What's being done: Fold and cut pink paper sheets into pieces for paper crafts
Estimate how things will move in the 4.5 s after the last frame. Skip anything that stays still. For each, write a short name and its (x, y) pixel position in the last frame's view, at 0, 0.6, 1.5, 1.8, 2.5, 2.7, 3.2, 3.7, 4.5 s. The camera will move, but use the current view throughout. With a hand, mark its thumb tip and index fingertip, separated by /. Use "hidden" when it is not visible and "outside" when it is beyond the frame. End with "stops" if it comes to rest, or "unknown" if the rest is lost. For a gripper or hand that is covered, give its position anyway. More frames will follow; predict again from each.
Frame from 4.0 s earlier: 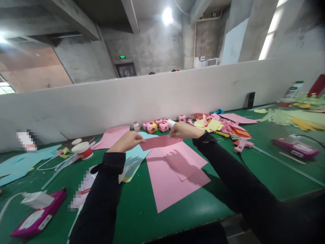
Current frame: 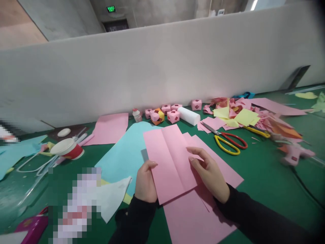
creased pink paper: (173, 161) (166, 150) (163, 150) (165, 151) (164, 154) (163, 155) (162, 153) (158, 153) (157, 143)
left hand: (159, 163)/(159, 162) (165, 147)/(165, 144) (159, 149)/(156, 143) (160, 161)/(149, 141) (159, 155)/(167, 162) (160, 155)/(160, 164) (154, 152)/(152, 159) (151, 150)/(147, 157) (139, 140)/(142, 147)
right hand: (191, 156)/(188, 150) (181, 161)/(182, 143) (186, 162)/(179, 150) (193, 157)/(180, 152) (177, 159)/(165, 155) (173, 159)/(164, 156) (174, 153)/(169, 149) (196, 144)/(193, 142) (173, 131)/(170, 138)

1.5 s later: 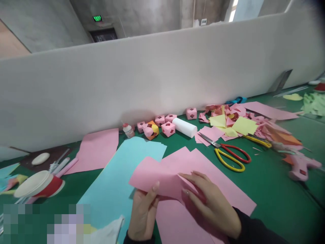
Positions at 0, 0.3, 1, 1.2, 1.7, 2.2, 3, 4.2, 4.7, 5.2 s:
creased pink paper: (161, 179) (164, 183) (163, 189) (163, 192) (160, 185) (156, 186) (153, 175) (155, 172) (157, 172) (165, 168)
left hand: (157, 182)/(153, 169) (159, 199)/(143, 176) (157, 193)/(167, 203) (158, 193)/(159, 210) (151, 185)/(149, 194) (146, 183)/(143, 192) (131, 175)/(135, 182) (140, 159)/(156, 155) unknown
right hand: (190, 192)/(181, 177) (198, 186)/(181, 180) (180, 192)/(164, 189) (174, 194)/(163, 189) (176, 183)/(169, 176) (199, 169)/(195, 164) (171, 157)/(169, 165) (154, 173)/(157, 161) (149, 162)/(143, 163) (160, 158)/(162, 151)

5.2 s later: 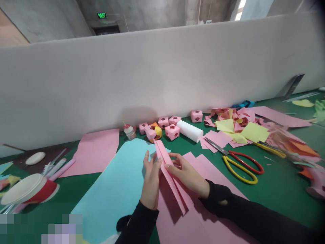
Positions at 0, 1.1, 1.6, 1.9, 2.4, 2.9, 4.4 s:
creased pink paper: (170, 175) (178, 188) (179, 189) (180, 189) (180, 190) (180, 183) (177, 177)
left hand: (158, 157)/(148, 150) (169, 170)/(171, 156) (169, 168)/(168, 156) (169, 168)/(169, 154) (167, 168)/(168, 155) (170, 171)/(169, 155) (168, 169)/(167, 158)
right hand: (165, 164)/(166, 156) (180, 148)/(183, 147) (181, 150)/(178, 146) (182, 150)/(179, 148) (181, 152)/(178, 146) (182, 147)/(181, 142) (185, 152)/(180, 145)

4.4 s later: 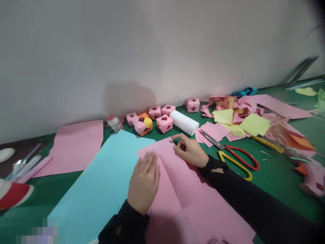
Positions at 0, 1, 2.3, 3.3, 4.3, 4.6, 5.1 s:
creased pink paper: (168, 176) (166, 170) (165, 170) (166, 167) (164, 162) stops
left hand: (157, 167)/(157, 155) (159, 170)/(156, 152) (165, 181)/(160, 161) (165, 181)/(161, 161) (167, 183)/(163, 163) (168, 183)/(163, 163) (165, 182)/(161, 162)
right hand: (177, 148)/(172, 141) (177, 149)/(171, 141) (182, 155)/(176, 145) (184, 157)/(175, 148) (181, 157)/(177, 148) (182, 158)/(177, 149) (180, 161)/(177, 150)

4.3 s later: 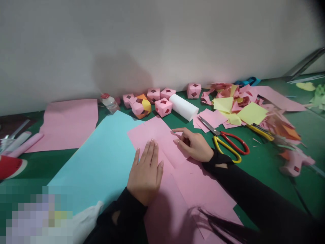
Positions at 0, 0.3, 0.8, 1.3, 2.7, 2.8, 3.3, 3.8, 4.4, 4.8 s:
creased pink paper: (160, 144) (160, 144) (160, 145) (152, 141) (164, 152) (167, 153) (159, 186) (155, 170) (160, 181) (163, 181)
left hand: (161, 163)/(159, 145) (162, 163)/(159, 145) (160, 162)/(157, 144) (162, 163)/(157, 144) (171, 182)/(164, 156) (172, 188)/(167, 162) (149, 184)/(151, 170) (166, 193)/(175, 182) (162, 184)/(157, 165) (166, 188)/(162, 165)
right hand: (176, 140)/(174, 132) (178, 141)/(173, 132) (175, 143)/(174, 133) (177, 143)/(172, 134) (193, 154)/(188, 143) (194, 153)/(191, 144) (179, 195)/(173, 177) (177, 167)/(175, 160) (176, 165)/(179, 166) (190, 157)/(190, 154)

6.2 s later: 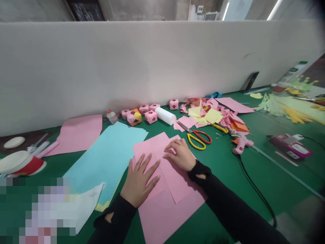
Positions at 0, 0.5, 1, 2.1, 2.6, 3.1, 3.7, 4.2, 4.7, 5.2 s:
flat pink half sheet: (177, 171) (177, 171) (177, 171) (177, 171) (177, 171) (177, 171) (177, 171) (177, 171) (182, 167) (185, 165)
right hand: (165, 153)/(167, 150) (161, 155)/(163, 154) (184, 137)/(185, 138) (174, 156)/(175, 157) (189, 139)/(188, 136) (191, 133)/(189, 137) (177, 149)/(180, 140) (177, 142)/(179, 135) (178, 142)/(179, 138) (181, 141)/(183, 142)

